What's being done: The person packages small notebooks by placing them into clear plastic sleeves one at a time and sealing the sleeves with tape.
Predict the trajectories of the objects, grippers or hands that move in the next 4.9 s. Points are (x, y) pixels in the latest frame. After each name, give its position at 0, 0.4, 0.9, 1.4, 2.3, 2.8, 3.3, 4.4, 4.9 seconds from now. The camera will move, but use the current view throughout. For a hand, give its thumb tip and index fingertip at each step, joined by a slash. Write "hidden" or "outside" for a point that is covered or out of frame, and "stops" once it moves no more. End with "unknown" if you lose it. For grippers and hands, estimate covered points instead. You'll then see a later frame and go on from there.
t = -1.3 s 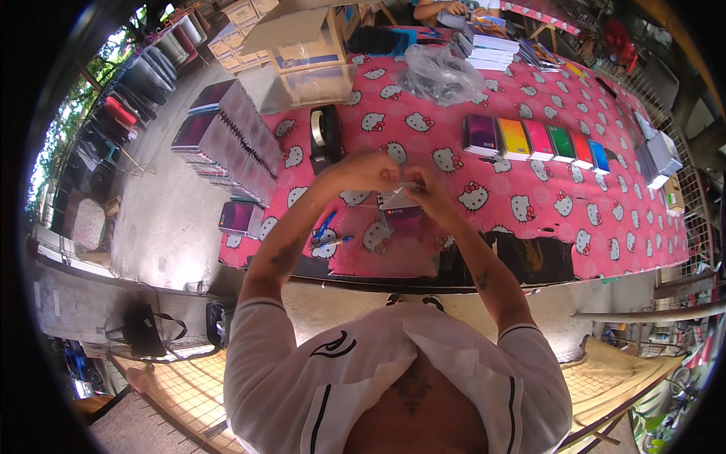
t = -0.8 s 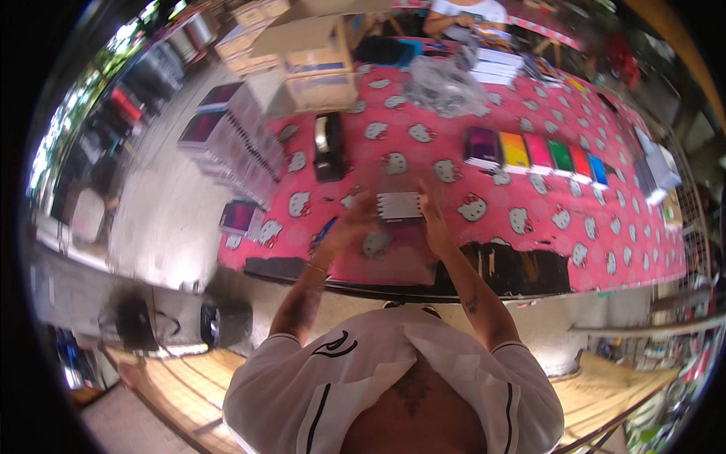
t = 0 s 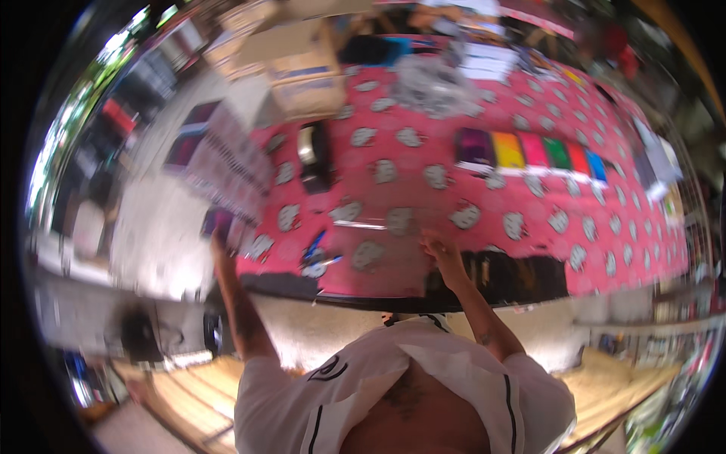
plastic-wrapped pack of notebooks: (223, 225) (233, 236) stops
blue spiral notebook: (597, 168) (597, 168) (596, 164) (605, 178) (616, 210) (616, 210) hidden hidden hidden
red spiral notebook: (579, 160) (579, 160) (570, 155) (571, 165) (544, 230) hidden hidden hidden hidden
yellow spiral notebook: (507, 150) (507, 150) (507, 150) (507, 150) (520, 153) (538, 228) hidden hidden hidden
pink spiral notebook: (533, 150) (533, 150) (533, 150) (533, 150) (550, 201) (554, 246) (554, 246) hidden hidden
green spiral notebook: (557, 154) (557, 154) (557, 154) (557, 154) (557, 154) (556, 150) (549, 242) hidden hidden
red spiral notebook: hidden hidden hidden (599, 157) (599, 157) (587, 156) (593, 209) stops
purple spiral notebook: (475, 148) (475, 148) (475, 148) (475, 148) (475, 148) (475, 148) (475, 148) (461, 152) (467, 150)
left hand: (212, 233)/(216, 225) (393, 192)/(377, 170) (568, 175)/(572, 164) (567, 173)/(567, 165) (516, 182)/(519, 167) (552, 168)/(555, 155) (559, 208)/(553, 205) (455, 171)/(461, 156) (462, 171)/(453, 166)
right hand: (427, 240)/(423, 232) (556, 195)/(562, 182) (594, 177)/(591, 174) (593, 191)/(593, 182) (557, 202)/(554, 192) (578, 178)/(576, 168) (574, 200)/(576, 185) (528, 179)/(524, 164) (537, 159)/(535, 154)

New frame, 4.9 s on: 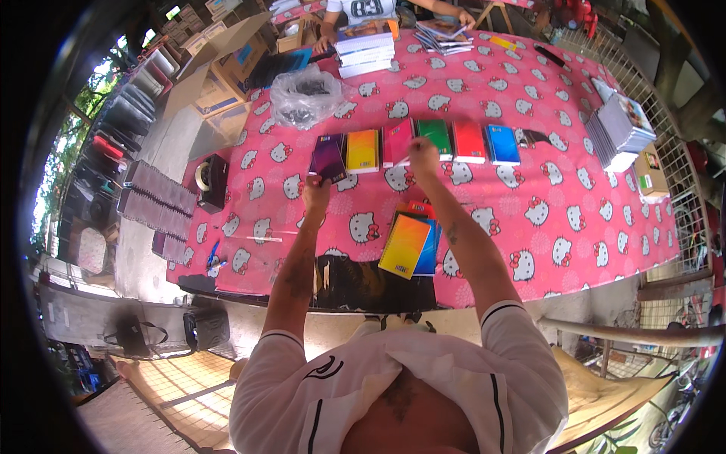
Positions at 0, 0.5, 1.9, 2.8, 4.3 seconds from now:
purple spiral notebook: (328, 159) (401, 236) hidden hidden hidden
pink spiral notebook: (398, 142) (423, 241) hidden hidden hidden
stack of assorted spiral notebooks: hidden hidden (369, 256) (386, 265) (252, 239)
left hand: (326, 181)/(318, 177) (390, 246)/(387, 223) (376, 278)/(361, 237) (385, 292)/(371, 240) (229, 250)/(222, 239)
right hand: (409, 150)/(408, 145) (434, 239)/(443, 227) (358, 274)/(384, 234) (365, 278)/(383, 244) (269, 264)/(271, 259)

